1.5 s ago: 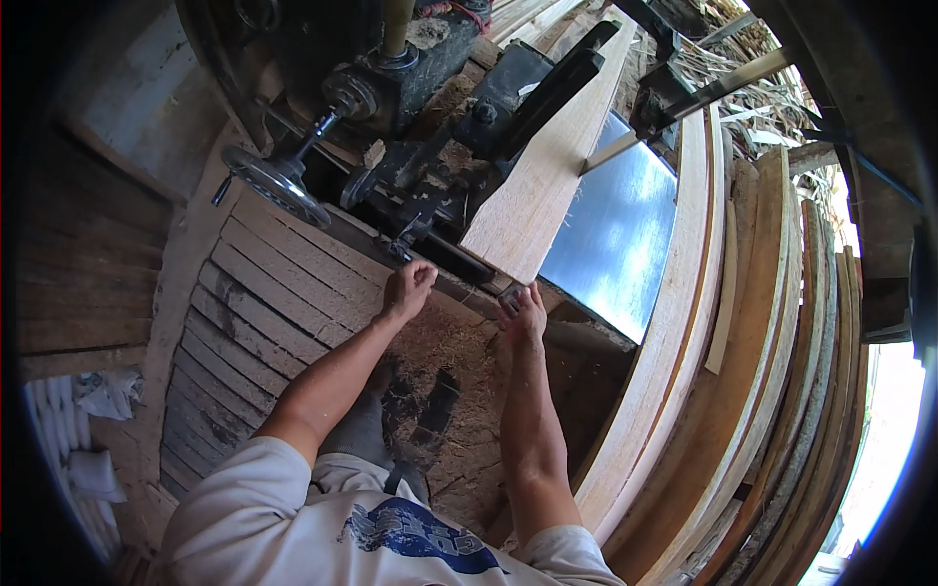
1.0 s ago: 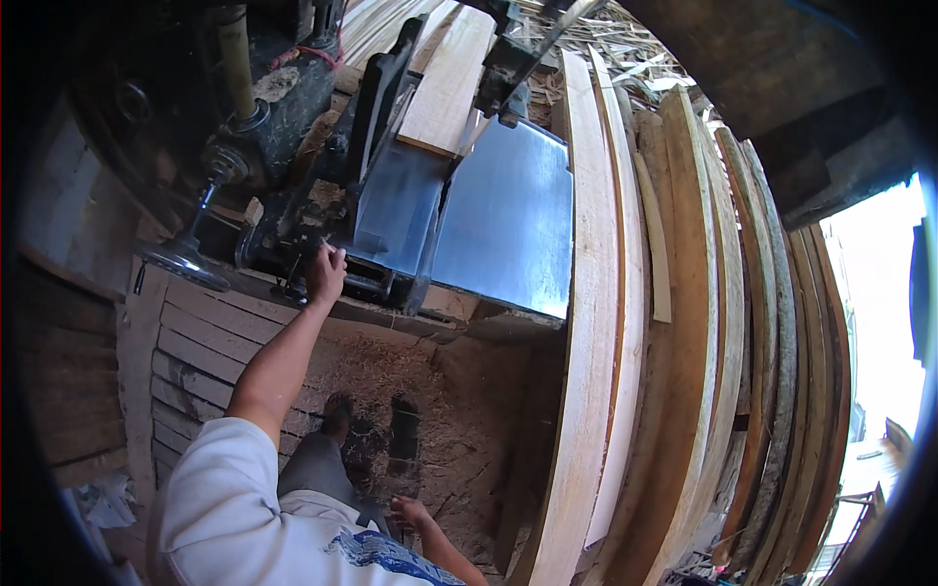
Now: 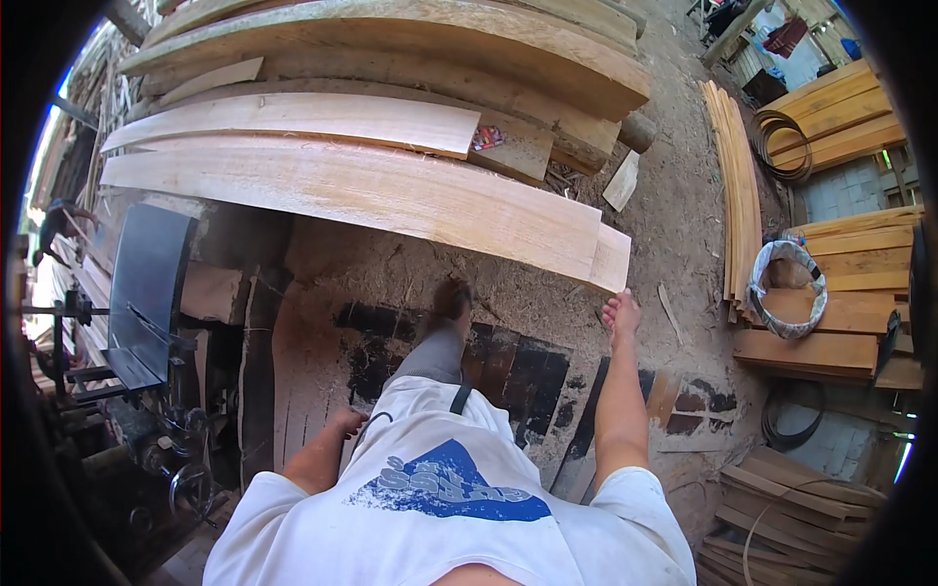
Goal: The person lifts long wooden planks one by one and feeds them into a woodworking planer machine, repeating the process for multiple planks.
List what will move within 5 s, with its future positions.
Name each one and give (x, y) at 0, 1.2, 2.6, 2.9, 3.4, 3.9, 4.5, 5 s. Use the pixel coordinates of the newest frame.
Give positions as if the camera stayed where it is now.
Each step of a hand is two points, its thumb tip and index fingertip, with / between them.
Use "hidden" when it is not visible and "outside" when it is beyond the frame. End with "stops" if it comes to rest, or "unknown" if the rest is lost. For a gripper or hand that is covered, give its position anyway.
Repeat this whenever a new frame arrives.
long pale plank with orange grain: (344, 188) (322, 203) (413, 333) (487, 364) (586, 394) (651, 405) (650, 407) (642, 407)
left hand: (368, 413)/(362, 419) (545, 419)/(543, 427) (633, 472)/(627, 469) (684, 438)/(671, 429) (741, 435)/(734, 432) (761, 433)/(758, 433) stops
right hand: (625, 292)/(616, 296) (573, 216)/(559, 231) (662, 363)/(641, 376) (708, 384)/(690, 396) (744, 387)/(726, 389) (761, 409)/(751, 402) (764, 412)/(754, 404) (756, 412)/(747, 403)

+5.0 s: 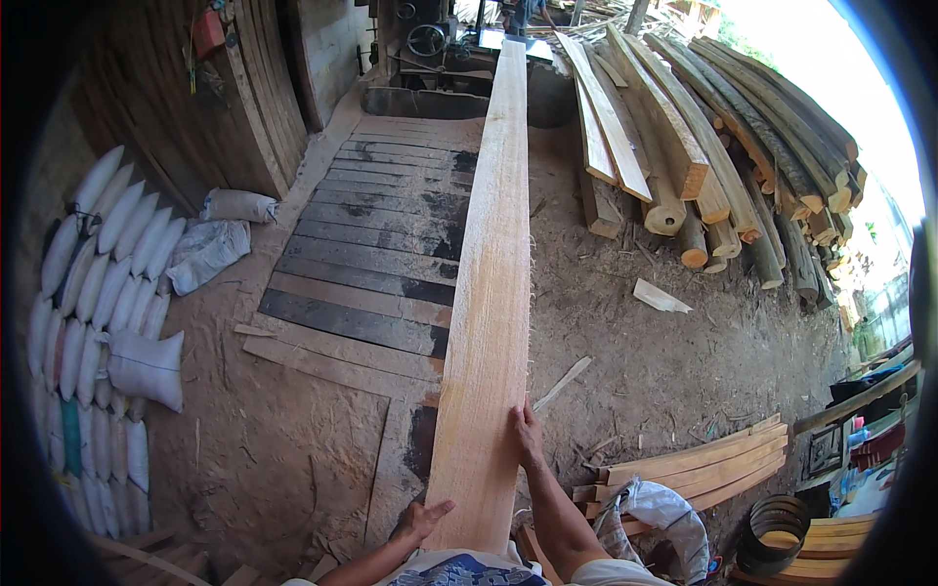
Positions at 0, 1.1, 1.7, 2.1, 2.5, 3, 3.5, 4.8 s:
long pale plank with orange grain: (494, 271) (497, 199) (501, 160) (503, 137) (505, 113) (509, 93) (509, 78) (512, 46)
left hand: (448, 506)/(440, 508) (457, 395)/(442, 418) (467, 328)/(456, 350) (476, 267)/(464, 290) (486, 204)/(477, 223) (493, 164)/(483, 174) (496, 122)/(489, 137) (506, 69)/(500, 79)
right hand: (516, 407)/(524, 395) (518, 302)/(522, 299) (522, 235)/(525, 235) (524, 201)/(527, 204) (525, 164)/(528, 168) (526, 133)/(528, 137) (523, 107)/(525, 112) (528, 78)/(530, 78)

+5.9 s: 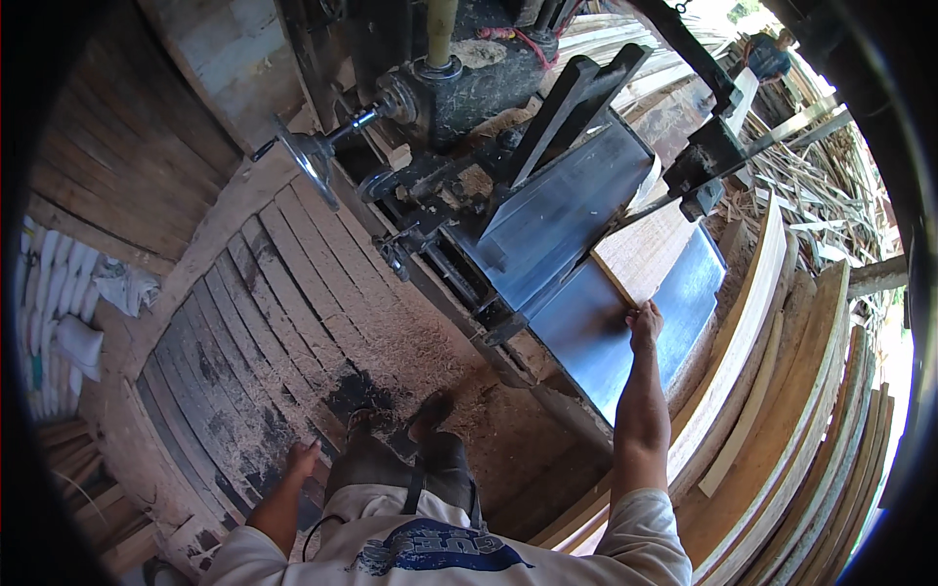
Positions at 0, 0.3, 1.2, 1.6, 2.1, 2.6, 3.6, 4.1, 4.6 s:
long pale plank with orange grain: (660, 231) (668, 224) (459, 458) (311, 555) (222, 580) (178, 583) (174, 563) (185, 553) (217, 525)
left hand: (315, 444)/(309, 452) (323, 440)/(315, 447) (202, 457)/(201, 459) (195, 509)/(196, 505) (189, 575)/(195, 570) (157, 575)/(162, 571) (155, 567)/(157, 563) (162, 560)/(166, 556) (180, 547)/(185, 541)
right hand: (645, 299)/(642, 294) (654, 304)/(651, 296) (368, 542)/(391, 538) (268, 584)/(285, 584) outside outside (179, 581)/(188, 580) (192, 575)/(203, 572) (222, 560)/(236, 556)

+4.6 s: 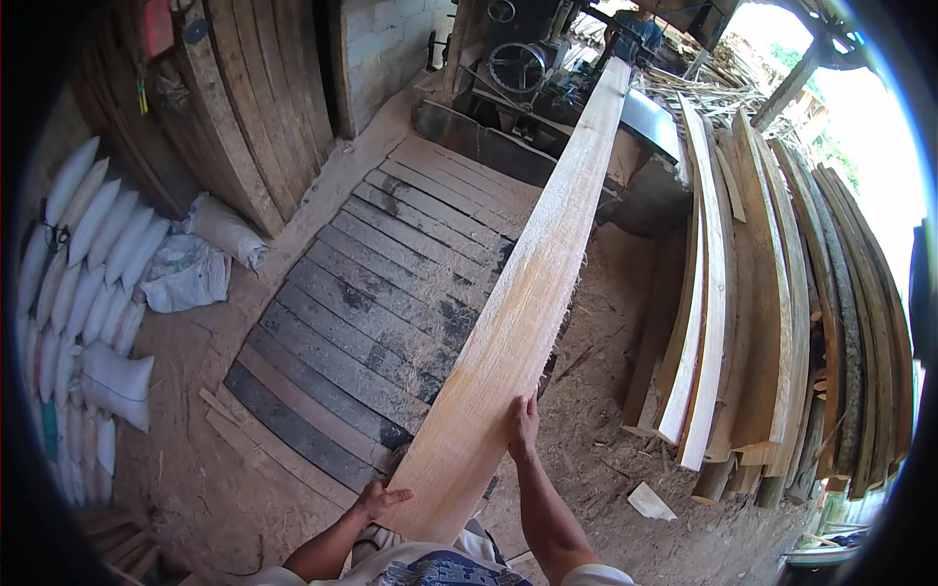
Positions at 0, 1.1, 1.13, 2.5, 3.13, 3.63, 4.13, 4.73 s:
long pale plank with orange grain: (531, 286) (600, 116) (603, 116) hidden hidden hidden hidden hidden
long pale plank with a knot: (714, 271) (714, 271) (714, 271) (714, 271) (714, 271) (691, 313) (678, 302) (679, 288)
left hand: (408, 495)/(405, 491) (568, 177)/(560, 187) (571, 170)/(563, 180) (534, 221)/(520, 224) (526, 255)/(517, 263) (491, 335)/(480, 341) (642, 287)/(631, 285) (599, 313)/(584, 316)
right hand: (522, 396)/(531, 384) (597, 208)/(599, 209) (598, 205)/(600, 206) (617, 332)/(610, 338) (624, 439)/(618, 443) (675, 481)/(661, 493) (656, 496)/(641, 513) (656, 485)/(640, 500)

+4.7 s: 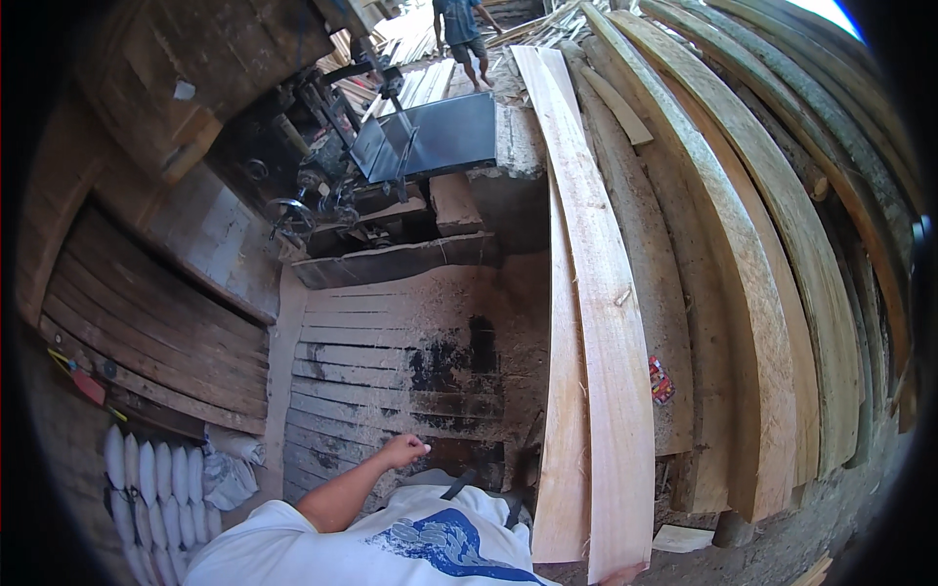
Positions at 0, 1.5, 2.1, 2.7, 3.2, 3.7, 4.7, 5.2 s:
long pale plank with a knot: (605, 293) (398, 544) outside outside outside outside outside (390, 576)
left hand: (428, 449)/(418, 456) outside outside outside outside outside outside outside
right hand: (643, 553)/(632, 568) outside outside outside outside outside outside outside

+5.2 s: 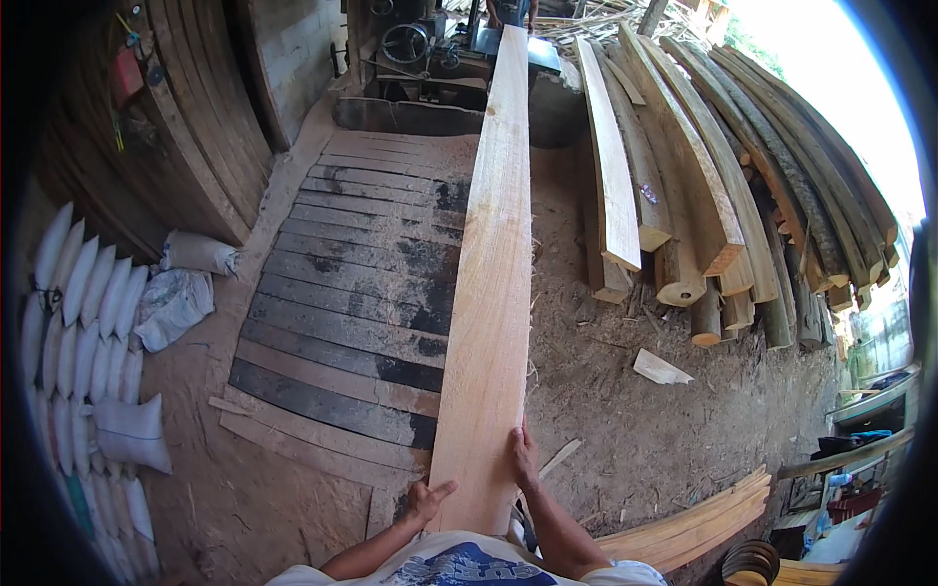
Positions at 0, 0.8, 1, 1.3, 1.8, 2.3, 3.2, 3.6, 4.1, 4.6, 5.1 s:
long pale plank with a knot: (494, 264) (501, 192) (504, 167) (507, 140) (509, 113) (511, 92) (510, 66) (512, 53) (513, 49) (515, 48) (515, 40)
left hand: (450, 487)/(443, 487) (470, 378)/(458, 389) (478, 325)/(470, 336) (480, 282)/(469, 294) (489, 217)/(476, 235) (497, 160)/(492, 174) (500, 107)/(495, 116) (506, 84)/(500, 93) (503, 75)/(491, 83) (456, 127)/(452, 136) (467, 132)/(464, 142)
right hand: (516, 428)/(520, 417) (526, 323)/(530, 318) (529, 285)/(532, 282) (530, 233)/(533, 234) (530, 177)/(533, 181) (529, 144)/(532, 149) (527, 95)/(529, 100) (528, 90)/(531, 93) (528, 86)/(532, 86) (530, 67)/(536, 67) (528, 59)/(527, 58)

